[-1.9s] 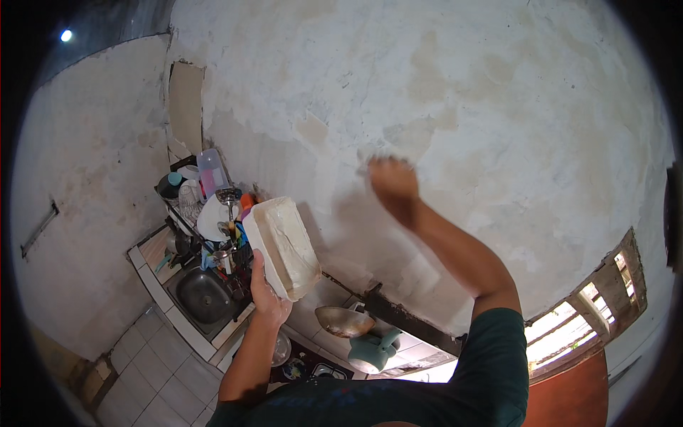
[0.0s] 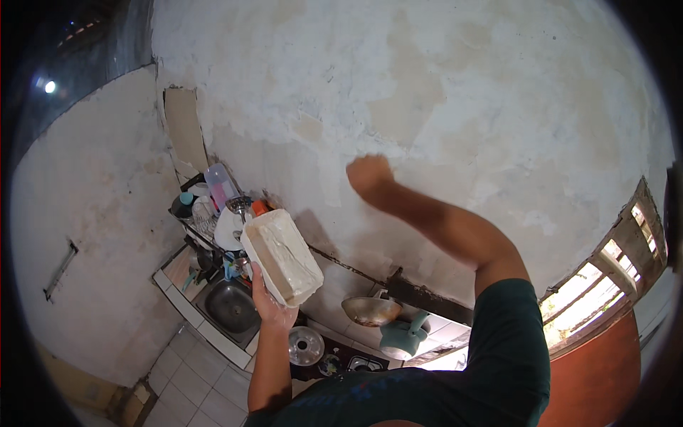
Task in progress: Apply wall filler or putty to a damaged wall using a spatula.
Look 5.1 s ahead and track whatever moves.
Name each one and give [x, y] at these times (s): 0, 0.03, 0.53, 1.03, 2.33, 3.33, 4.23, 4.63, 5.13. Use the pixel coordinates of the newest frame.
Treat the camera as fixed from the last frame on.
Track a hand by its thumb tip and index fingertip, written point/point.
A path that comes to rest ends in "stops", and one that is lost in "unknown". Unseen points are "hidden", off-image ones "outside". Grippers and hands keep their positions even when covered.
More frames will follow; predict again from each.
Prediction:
white plastic putty tub: [282, 257] [282, 258] [290, 253] [286, 257] hidden [292, 243] [287, 246] [281, 247] [299, 242]
wide putty spatula: [365, 157] [366, 143] [368, 182] [379, 171] [385, 142] [363, 193] [379, 114] [361, 178] [372, 190]
right hand: [359, 174]/[360, 176] [359, 162]/[360, 164] [364, 192]/[365, 185] [377, 188]/[378, 182] [382, 155]/[385, 148] [360, 204]/[360, 202] [370, 136]/[371, 135] [354, 193]/[355, 193] [362, 208]/[364, 207]

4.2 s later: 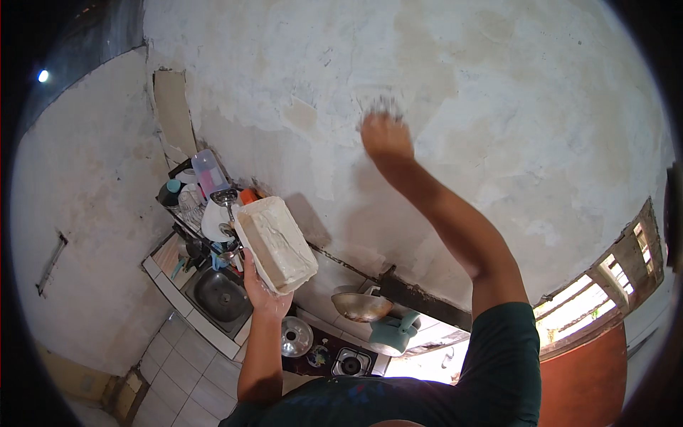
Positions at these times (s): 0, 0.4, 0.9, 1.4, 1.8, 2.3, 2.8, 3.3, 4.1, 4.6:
white plastic putty tub: [275, 244] [269, 246] [288, 241] [285, 241] [281, 238] [292, 229] [312, 232] [379, 256] [470, 274] [512, 260]
wide putty spatula: [380, 106] [356, 173] [367, 185] [390, 90] [362, 202] [416, 111] [414, 239] [416, 263] [505, 276] [567, 236]
left hand: [244, 251]/[268, 232] [238, 252]/[263, 230] [257, 246]/[282, 228] [253, 245]/[280, 226] [250, 244]/[276, 226] [260, 234]/[284, 215] [276, 235]/[302, 220] [354, 252]/[372, 246] [452, 266]/[468, 263] [491, 240]/[514, 246]
right hand: [368, 128]/[369, 128] [348, 188]/[349, 188] [356, 203]/[358, 202] [380, 105]/[383, 102] [357, 215]/[359, 213] [410, 129]/[412, 117] [418, 248]/[415, 235] [422, 266]/[417, 267] [515, 279]/[510, 271] [576, 249]/[574, 232]

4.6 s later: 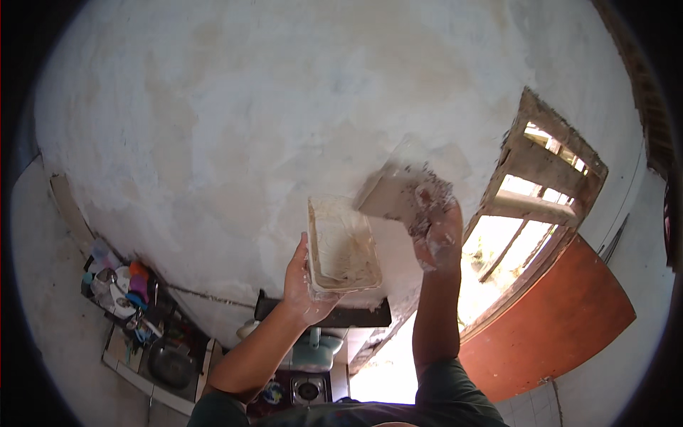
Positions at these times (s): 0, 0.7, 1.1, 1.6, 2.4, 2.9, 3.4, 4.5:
white plastic putty tub: [343, 246] [332, 208] [304, 211] [273, 220] [297, 225] [277, 227] [278, 225] [272, 220]
wide putty spatula: [408, 188] [384, 89] [451, 60] [335, 93] [427, 92] [447, 66] [421, 63] [476, 90]
left hand: [302, 234]/[341, 229] [286, 197]/[337, 183] [263, 204]/[307, 189] [232, 212]/[276, 199] [254, 217]/[293, 199] [232, 221]/[274, 201] [233, 218]/[275, 198] [224, 212]/[266, 190]
right hand: [425, 199]/[419, 179] [389, 117]/[387, 108] [452, 79]/[452, 76] [356, 108]/[351, 102] [429, 114]/[425, 110] [440, 75]/[440, 74] [424, 76]/[423, 76] [473, 97]/[474, 94]

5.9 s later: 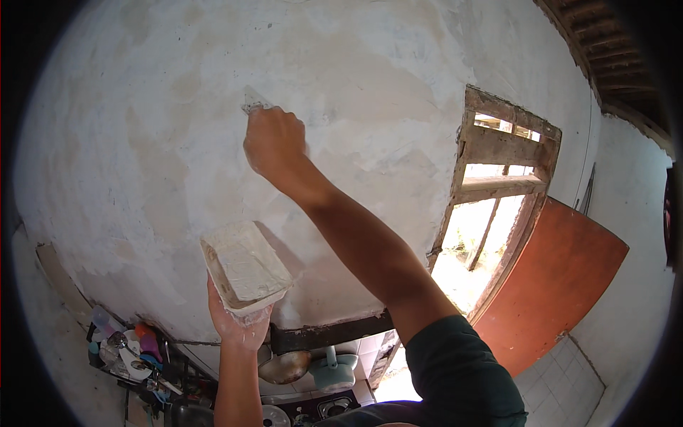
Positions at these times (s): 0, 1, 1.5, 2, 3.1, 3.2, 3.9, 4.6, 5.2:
white plastic putty tub: [245, 268] [241, 269] [247, 267] [235, 270] [252, 295] [248, 294] [311, 275] [394, 251] [374, 253]
wide putty spatula: [255, 102] [245, 121] [322, 88] [309, 132] [302, 282] [294, 285] [346, 272] [463, 157] [433, 170]
left hand: [212, 273]/[233, 249] [209, 275]/[228, 252] [213, 272]/[237, 248] [199, 279]/[221, 252] [223, 301]/[246, 284] [222, 300]/[247, 284] [285, 273]/[312, 264] [364, 242]/[396, 237] [343, 246]/[374, 237]
right hand: [263, 128]/[264, 129] [256, 145]/[254, 143] [320, 110]/[321, 105] [317, 157]/[311, 152] [306, 282]/[303, 276] [300, 285]/[297, 280] [361, 272]/[353, 268] [458, 171]/[460, 163] [440, 195]/[439, 188]

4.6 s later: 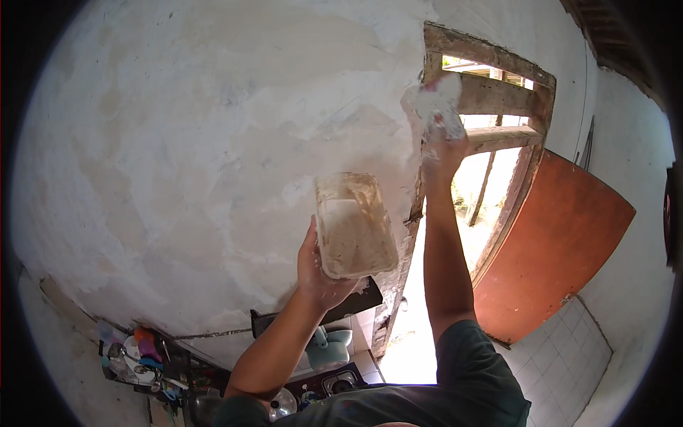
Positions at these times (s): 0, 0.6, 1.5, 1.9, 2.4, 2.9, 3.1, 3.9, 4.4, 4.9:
white plastic putty tub: [355, 225] [331, 230] [317, 237] [326, 236] [333, 241] [321, 246] [293, 257] [278, 269] [281, 267] [287, 266]
wide putty spatula: [439, 102] [403, 122] [419, 139] [388, 204] [396, 153] [383, 135] [346, 147] [353, 178] [372, 143] [386, 100]
left hand: [316, 219]/[356, 208] [294, 225]/[330, 211] [281, 234]/[312, 220] [290, 238]/[317, 220] [299, 243]/[325, 224] [288, 253]/[310, 229] [262, 271]/[280, 245] [249, 279]/[265, 254] [253, 279]/[271, 252] [258, 277]/[276, 252]
right hand: [435, 120]/[437, 110] [415, 151]/[414, 142] [421, 175]/[417, 167] [392, 223]/[389, 222] [392, 171]/[393, 172] [386, 162]/[383, 155] [344, 169]/[345, 166] [347, 198]/[348, 194] [370, 164]/[370, 161] [396, 122]/[393, 118]

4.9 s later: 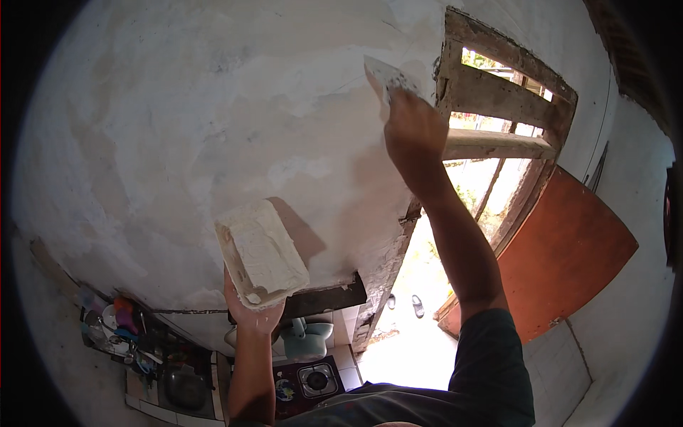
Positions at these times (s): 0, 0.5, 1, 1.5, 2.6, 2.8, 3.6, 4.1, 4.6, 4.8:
white plastic putty tub: [261, 253] [254, 255] [237, 263] [243, 283] [306, 277] [308, 274] [320, 269] [325, 281] [329, 288] [331, 286]
wide putty spatula: [391, 82] [356, 190] [313, 185] [372, 220] [354, 277] [347, 287] [394, 283] [374, 291] [361, 295] [358, 296]
left hand: [230, 262]/[251, 236] [222, 266]/[242, 239] [207, 275]/[225, 250] [209, 295]/[230, 271] [279, 278]/[302, 266] [282, 273]/[305, 263] [291, 271]/[313, 258] [301, 287]/[320, 275] [309, 283]/[329, 278] [312, 282]/[333, 278]
right hand: [400, 107]/[396, 103] [359, 204]/[355, 192] [312, 203]/[315, 197] [379, 237]/[373, 220] [361, 298]/[358, 285] [355, 305]/[350, 283] [415, 289]/[402, 282] [385, 300]/[380, 294] [373, 298]/[368, 297] [372, 298]/[365, 294]

